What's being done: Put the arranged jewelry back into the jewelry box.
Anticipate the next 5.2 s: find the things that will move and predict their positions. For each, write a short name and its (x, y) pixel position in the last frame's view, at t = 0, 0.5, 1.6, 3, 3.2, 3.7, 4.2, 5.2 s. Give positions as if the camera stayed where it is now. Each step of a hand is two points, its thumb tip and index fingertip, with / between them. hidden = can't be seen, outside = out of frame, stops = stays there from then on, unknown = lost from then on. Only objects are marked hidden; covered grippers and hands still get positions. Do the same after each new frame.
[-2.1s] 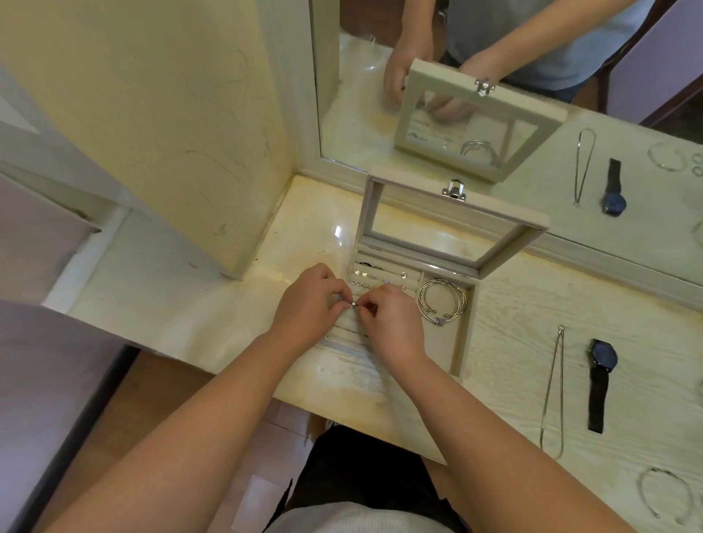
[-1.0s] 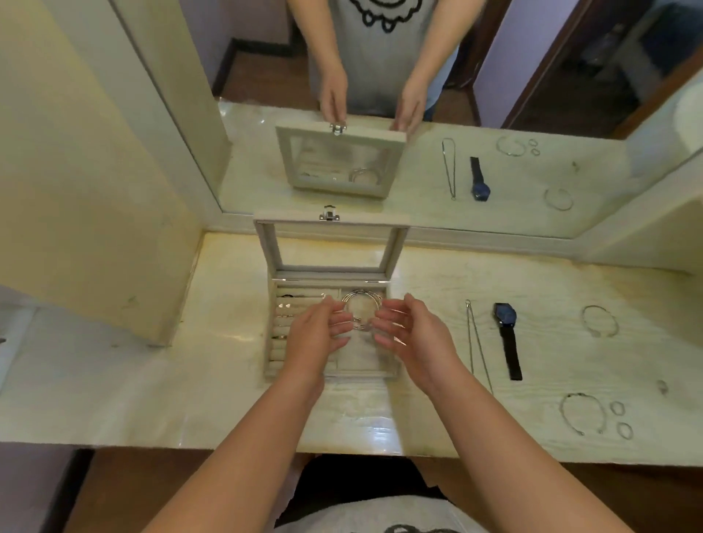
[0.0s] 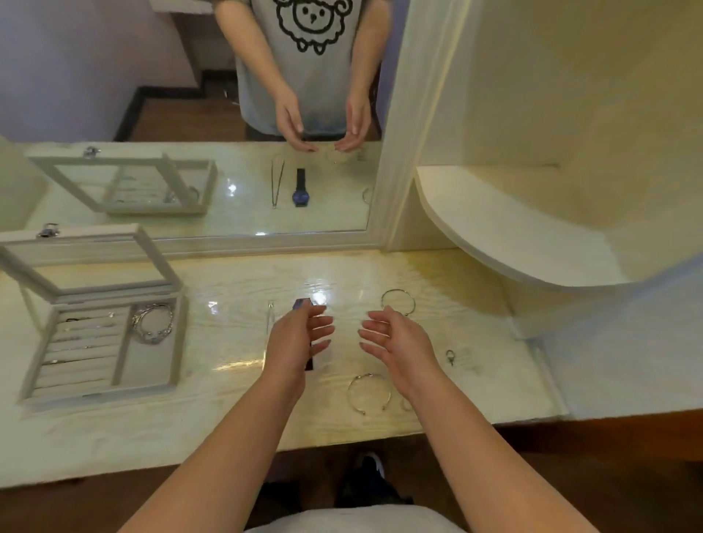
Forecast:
beaded silver open bangle: (369, 393) (369, 393) (363, 345) (352, 299) stops
left hand: (309, 302)/(327, 309) (329, 321)/(348, 331) (339, 344)/(352, 340) (335, 292)/(326, 277) (336, 289)/(330, 275) (378, 270)/(382, 278) (372, 269)/(378, 277) (273, 285)/(288, 296)
right hand: (383, 308)/(365, 317) (398, 337)/(391, 342) (381, 351)/(379, 350) (371, 299)/(369, 299) (391, 293)/(389, 291) (429, 283)/(420, 291) (427, 277)/(418, 284) (317, 301)/(312, 307)

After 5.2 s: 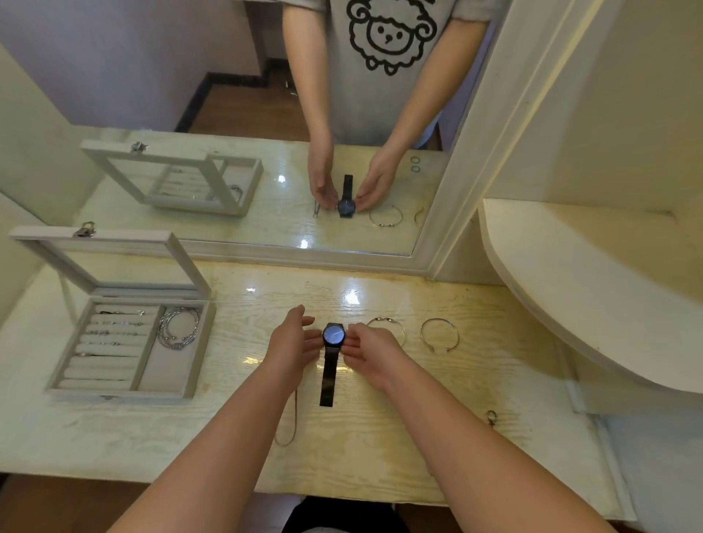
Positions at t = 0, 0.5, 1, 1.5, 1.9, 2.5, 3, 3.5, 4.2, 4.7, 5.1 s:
black watch with blue dial: (334, 335) (329, 347) (337, 353) (352, 339) (350, 346) (350, 354) stops
plain silver ring: (432, 441) (432, 441) (432, 441) (432, 441) (432, 441) (432, 441) (432, 441) (432, 441) (432, 441) (428, 429) (411, 406)
left hand: (302, 308)/(317, 321) (316, 340)/(327, 342) (341, 337)/(351, 333) (356, 321)/(362, 311) (357, 312)/(355, 306) (355, 315)/(344, 309) (354, 318)/(341, 308) (347, 304)/(343, 311) (402, 407)/(415, 417) (399, 409)/(418, 419) (394, 394)/(405, 395)
right hand: (348, 330)/(341, 337) (326, 348)/(332, 345) (340, 348)/(346, 346) (350, 371)/(343, 376) (343, 393)/(340, 398) (336, 409)/(341, 423) (336, 416)/(347, 444) (375, 396)/(379, 427) (460, 430)/(446, 431) (445, 430)/(439, 425) (415, 406)/(417, 405)

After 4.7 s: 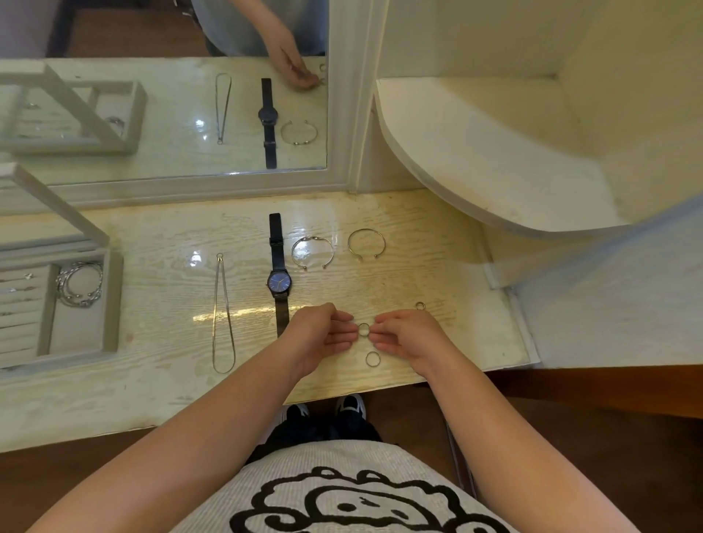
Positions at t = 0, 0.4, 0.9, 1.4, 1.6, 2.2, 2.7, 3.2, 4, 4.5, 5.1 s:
plain silver ring: (364, 330) (345, 312) (307, 290) stops
thin silver ring: (372, 359) (372, 359) (372, 359) (372, 359) (372, 359) (372, 359) (372, 360) (344, 337) (309, 308) stops
left hand: (333, 316)/(352, 322) (325, 303)/(337, 303) (287, 285)/(299, 281) (287, 283)/(297, 278) (290, 283)/(292, 280) (361, 340)/(364, 346) (362, 345)/(366, 350) (341, 339)/(338, 340) (296, 308)/(305, 309) (300, 306)/(302, 311) (383, 292)/(390, 298)
right hand: (378, 326)/(373, 324) (348, 311)/(349, 309) (313, 287)/(309, 286) (310, 284)/(310, 284) (315, 285)/(315, 281) (395, 347)/(388, 352) (378, 356)/(378, 357) (347, 335)/(348, 335) (317, 308)/(317, 307) (318, 310)/(317, 310) (421, 295)/(420, 297)

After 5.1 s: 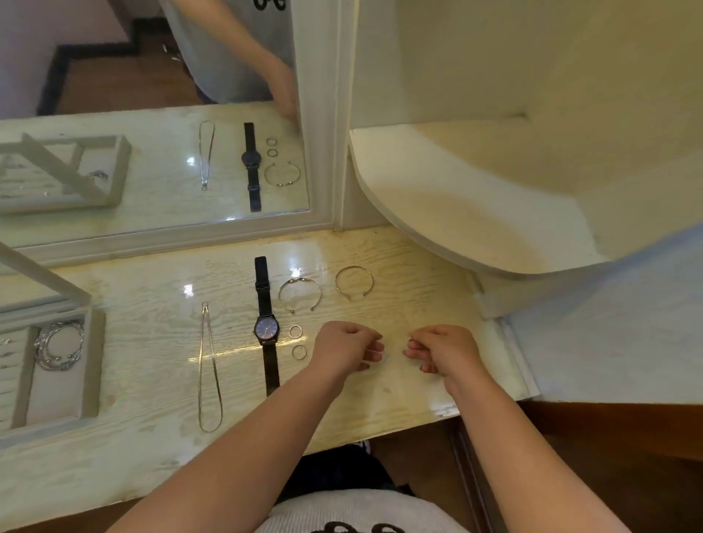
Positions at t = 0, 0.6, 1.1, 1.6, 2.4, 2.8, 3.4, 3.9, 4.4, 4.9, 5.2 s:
silver ring with charm: (413, 346) (412, 346) (409, 346) (408, 346) (371, 323) (334, 330) (315, 326) (316, 323) (313, 328) stops
left hand: (372, 334)/(380, 340) (398, 329)/(407, 334) (403, 342)/(408, 335) (407, 343)/(402, 331) (361, 328)/(365, 318) (337, 338)/(339, 338) (319, 332)/(323, 335) (322, 332)/(327, 335) (325, 333)/(328, 339) (318, 343)/(322, 344) (301, 337)/(309, 334)
right hand: (412, 333)/(411, 336) (423, 342)/(418, 345) (418, 343)/(409, 343) (421, 341)/(415, 341) (374, 323)/(372, 327) (335, 330)/(335, 337) (317, 325)/(316, 330) (318, 321)/(320, 324) (320, 323)/(324, 328) (320, 319)/(323, 327) (323, 323)/(318, 329)

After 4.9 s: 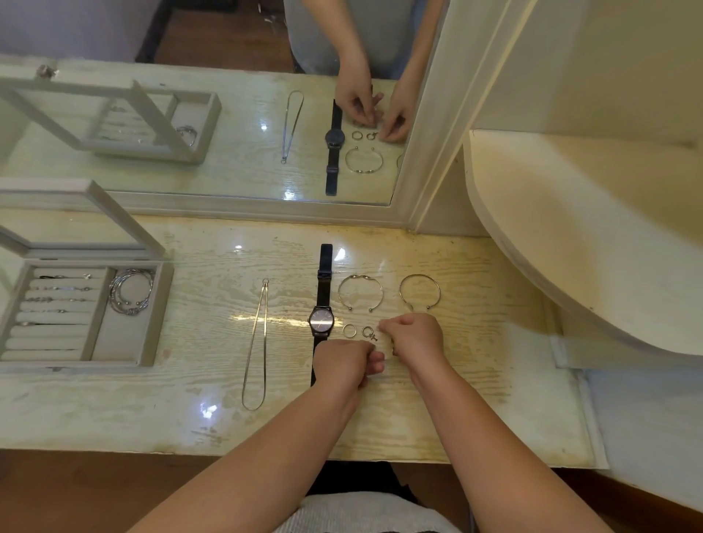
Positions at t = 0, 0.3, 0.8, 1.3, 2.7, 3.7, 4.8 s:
silver chain necklace: (258, 345) (258, 345) (258, 345) (258, 345) (258, 345) (260, 352) (294, 309)
left hand: (371, 349)/(374, 350) (356, 339)/(364, 337) (356, 337)/(363, 341) (349, 333)/(364, 329) (232, 309)/(242, 310) (239, 295)/(243, 279) (294, 328)/(299, 333)
right hand: (377, 323)/(378, 333) (380, 329)/(374, 334) (394, 325)/(385, 327) (401, 322)/(384, 320) (280, 285)/(277, 288) (256, 286)/(257, 286) (287, 246)/(288, 246)

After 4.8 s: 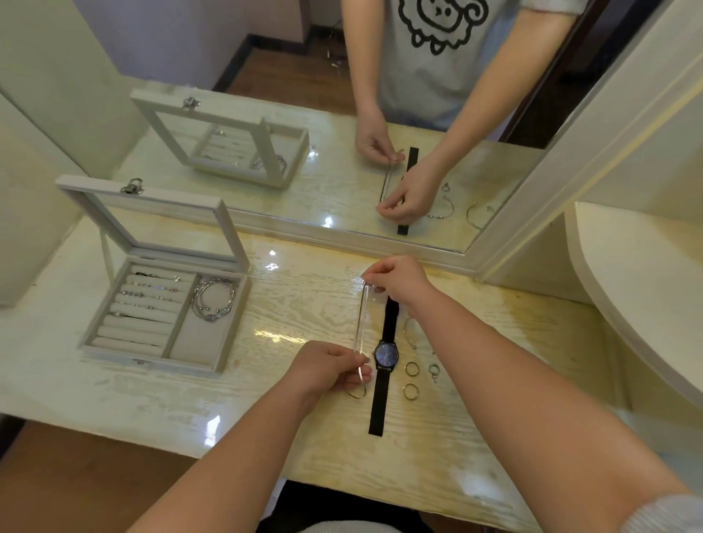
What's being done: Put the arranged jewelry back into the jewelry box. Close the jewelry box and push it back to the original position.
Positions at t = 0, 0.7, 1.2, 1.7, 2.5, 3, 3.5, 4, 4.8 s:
left hand: (363, 358)/(366, 363) (357, 390)/(358, 398) (353, 399)/(359, 417) (340, 389)/(352, 413) (370, 324)/(388, 325) (227, 381)/(247, 369) (41, 474)/(71, 448) outside/(10, 344) (35, 184)/(89, 215)
right hand: (363, 277)/(364, 278) (365, 284)/(363, 287) (368, 283)/(370, 283) (375, 271)/(373, 279) (531, 382)/(512, 376) (389, 352)/(373, 352) (220, 380)/(208, 384) (181, 334)/(173, 332) (230, 207)/(248, 252)

